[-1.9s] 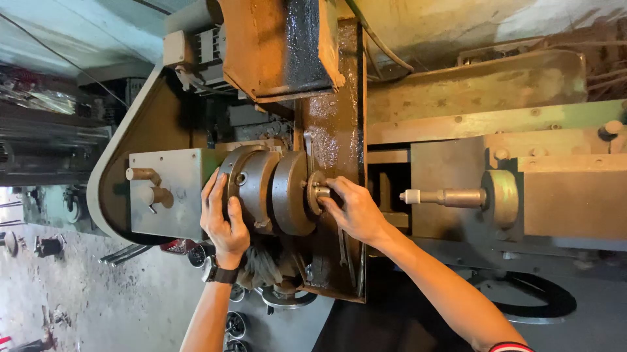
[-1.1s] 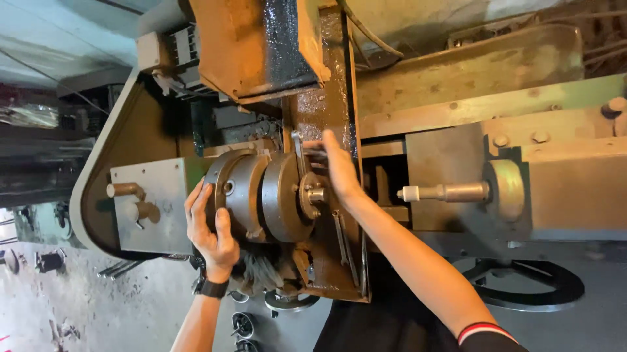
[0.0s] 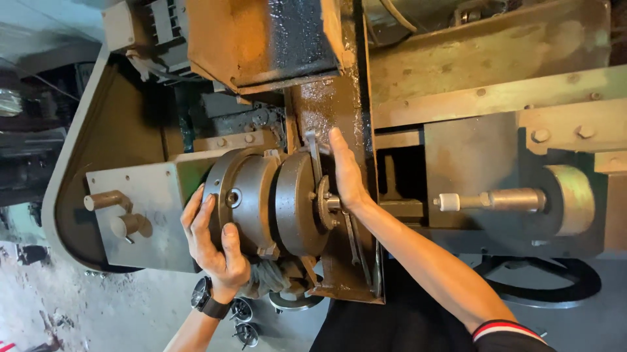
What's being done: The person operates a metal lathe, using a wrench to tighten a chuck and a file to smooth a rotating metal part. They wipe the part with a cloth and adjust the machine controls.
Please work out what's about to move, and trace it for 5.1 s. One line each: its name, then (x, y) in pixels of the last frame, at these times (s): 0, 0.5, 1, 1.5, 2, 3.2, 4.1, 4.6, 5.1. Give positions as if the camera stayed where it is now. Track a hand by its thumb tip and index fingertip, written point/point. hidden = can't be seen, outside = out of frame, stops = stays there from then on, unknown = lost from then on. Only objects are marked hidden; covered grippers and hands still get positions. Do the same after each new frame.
round lathe chuck: (266, 203) (269, 198) (256, 185) (247, 186) (246, 192) (281, 205) (232, 222) (251, 226) (251, 226)
bent metal rod: (361, 252) (361, 252) (361, 252) (361, 252) (361, 252) (391, 229) (344, 279) (330, 263) (335, 250)
left hand: (227, 225)/(210, 197) (233, 224)/(211, 201) (344, 247)/(338, 204) (337, 238)/(336, 211) (336, 243)/(334, 216) (236, 191)/(208, 171) (260, 211)/(253, 197) (353, 177)/(358, 162) (351, 196)/(361, 177)
right hand: (338, 132)/(305, 138) (330, 129)/(308, 144) (320, 131)/(299, 145) (321, 136)/(304, 144) (315, 138)/(314, 158) (374, 295)/(398, 274) (361, 333)/(344, 310) (320, 279)/(312, 262) (332, 272)/(326, 259)

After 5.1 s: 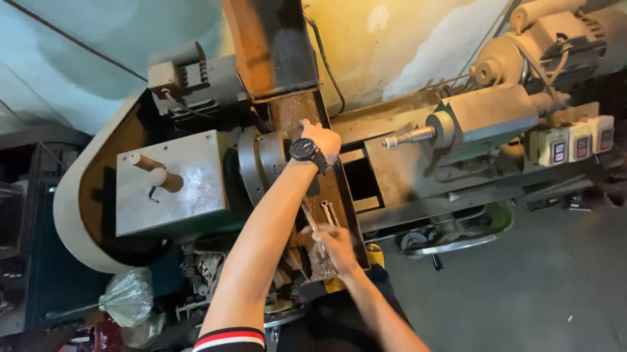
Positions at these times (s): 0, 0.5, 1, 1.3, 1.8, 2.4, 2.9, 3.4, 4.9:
shiny cylindrical plug gauge: hidden hidden hidden hidden (198, 170) (173, 190) stops
bent metal rod: (312, 225) (305, 226) (307, 224) (354, 238) (338, 209) (331, 211) stops
left hand: (322, 162)/(326, 153) (332, 164)/(326, 151) (335, 162)/(325, 153) (346, 142)/(334, 132) (215, 171)/(200, 164) (218, 276)/(187, 263) (214, 277)/(197, 268) (248, 283)/(248, 267) (474, 254)/(467, 242)
right hand: (315, 235)/(306, 232) (306, 236)/(298, 235) (319, 240)/(304, 243) (362, 257)/(361, 255) (337, 232)/(337, 219) (244, 262)/(246, 257) (232, 252)/(229, 249) (400, 209)/(406, 196) (452, 160)/(451, 163)

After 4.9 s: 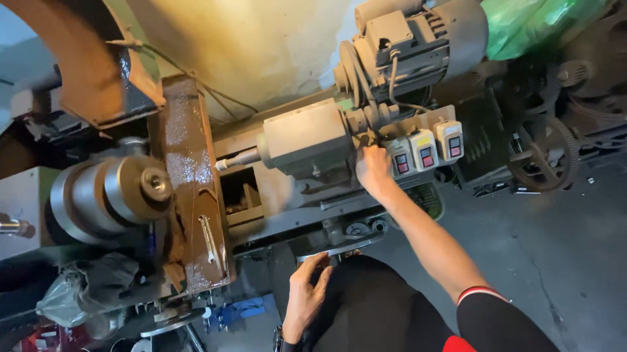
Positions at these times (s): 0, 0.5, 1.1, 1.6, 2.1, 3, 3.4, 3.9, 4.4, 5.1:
brown sandpaper strip: (364, 143) (363, 144) (350, 194) (300, 225) (254, 224) (212, 232) (206, 214) (208, 199) (177, 184) (167, 182)
left hand: (329, 269)/(326, 255) (326, 278)/(322, 263) (313, 269)/(308, 250) (295, 252)/(298, 258) (256, 250)/(257, 247) (196, 286)/(199, 280) (186, 284)/(190, 276) (96, 246)/(93, 240) outside (11, 200)/outside
right hand: (361, 152)/(364, 155) (352, 168)/(356, 148) (383, 219)/(373, 212) (324, 228)/(315, 225) (267, 234)/(262, 234) (215, 240)/(215, 235) (212, 225)/(214, 216) (218, 205)/(213, 204) (197, 189)/(189, 182) (179, 195)/(168, 183)

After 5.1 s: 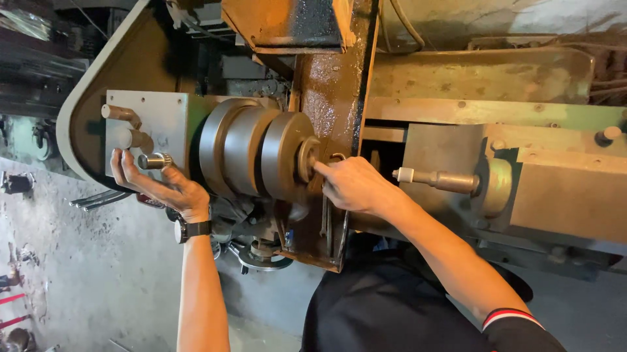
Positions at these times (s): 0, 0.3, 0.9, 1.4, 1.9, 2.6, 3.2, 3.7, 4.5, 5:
brown sandpaper strip: (315, 164) (318, 170) (325, 175) (323, 175) (320, 177) (323, 171) (322, 176) (323, 176) (320, 178) (317, 178)
left hand: (165, 165)/(125, 152) (168, 168)/(129, 153) (167, 169)/(132, 153) (167, 167)/(130, 156) (173, 165)/(136, 157) (175, 164)/(136, 156) (173, 167)/(135, 157) (182, 167)/(139, 165) stops
right hand: (327, 187)/(317, 166) (328, 185)/(309, 165) (323, 185)/(306, 169) (321, 185)/(321, 179) (321, 185)/(320, 181) (321, 182)/(322, 174) (322, 188)/(311, 176) (324, 187)/(332, 185) (319, 188)/(308, 178) (316, 187)/(304, 176)

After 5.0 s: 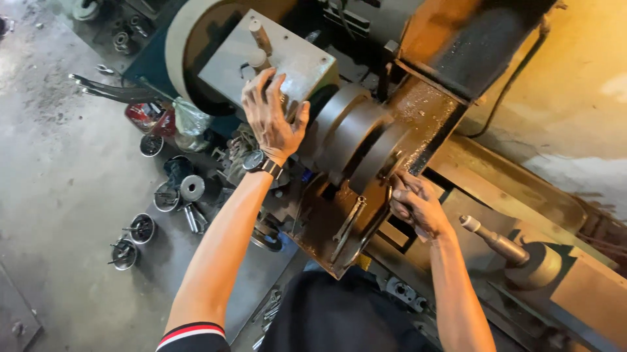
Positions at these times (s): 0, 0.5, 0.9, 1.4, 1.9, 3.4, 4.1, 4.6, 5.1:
right hand: (395, 191)/(388, 176) (394, 191)/(402, 194) (397, 199)/(388, 170) (396, 201)/(385, 177) stops

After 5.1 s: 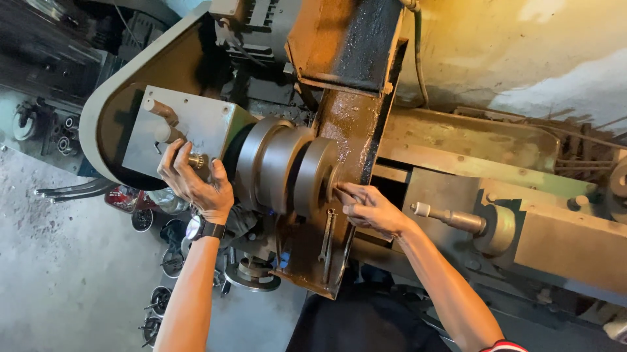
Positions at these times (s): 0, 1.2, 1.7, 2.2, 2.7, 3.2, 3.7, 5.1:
brown sandpaper strip: (342, 194) (343, 192) (341, 191) (342, 192) (345, 194) (389, 265) (362, 286) (379, 228)
left hand: (216, 158)/(190, 143) (218, 160)/(192, 148) (216, 158)/(190, 148) (218, 159)/(191, 147) (218, 161)/(190, 149) (269, 300)/(267, 285) (353, 290)/(352, 275) (340, 288)/(339, 278)
right hand: (345, 211)/(330, 190) (344, 211)/(329, 185) (342, 210)/(331, 195) (345, 211)/(331, 185) (350, 215)/(334, 185) (406, 276)/(389, 262) (369, 288)/(360, 285) (389, 247)/(380, 239)

